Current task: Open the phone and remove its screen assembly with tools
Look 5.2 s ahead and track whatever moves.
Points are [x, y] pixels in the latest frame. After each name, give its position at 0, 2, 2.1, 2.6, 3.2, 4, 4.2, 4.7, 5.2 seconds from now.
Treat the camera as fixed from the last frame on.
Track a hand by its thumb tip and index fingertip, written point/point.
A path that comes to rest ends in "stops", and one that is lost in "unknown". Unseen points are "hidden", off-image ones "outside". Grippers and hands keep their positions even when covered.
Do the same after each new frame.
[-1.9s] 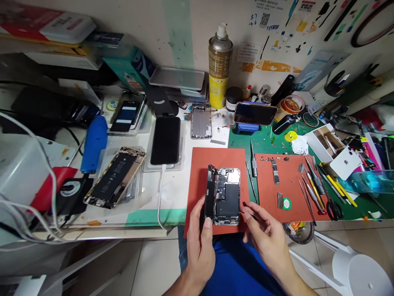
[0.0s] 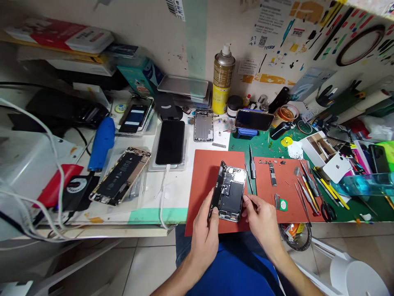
opened phone with lifted screen: [230, 193] [222, 202] [227, 201] [227, 194] stops
black smartphone with white charging cable: [171, 142] [238, 234] [258, 240] [263, 239] [261, 229] [260, 229] [260, 227] [258, 225] [258, 223]
left hand: [215, 208]/[214, 190] [217, 215]/[213, 191] [217, 212]/[213, 190] [211, 208]/[209, 188] stops
right hand: [243, 194]/[241, 208] [249, 232]/[229, 212] [273, 245]/[254, 211] [280, 262]/[271, 218] [268, 293]/[266, 212] [276, 273]/[265, 213] [276, 289]/[266, 211] [268, 287]/[265, 208] [266, 272]/[264, 205]

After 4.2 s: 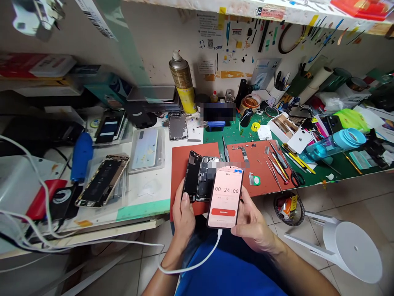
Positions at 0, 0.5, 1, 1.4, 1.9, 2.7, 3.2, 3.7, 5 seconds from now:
black smartphone with white charging cable: [225, 197] [224, 197] [225, 196] [225, 196] [226, 196] [206, 192] [207, 204] [202, 204] [202, 202]
right hand: [231, 236]/[230, 184] [225, 236]/[230, 183] [224, 226]/[231, 181] [231, 218]/[230, 184] [231, 227]/[230, 183] [218, 212]/[210, 176] [215, 230]/[212, 187] [207, 227]/[206, 193] [204, 209]/[204, 190]

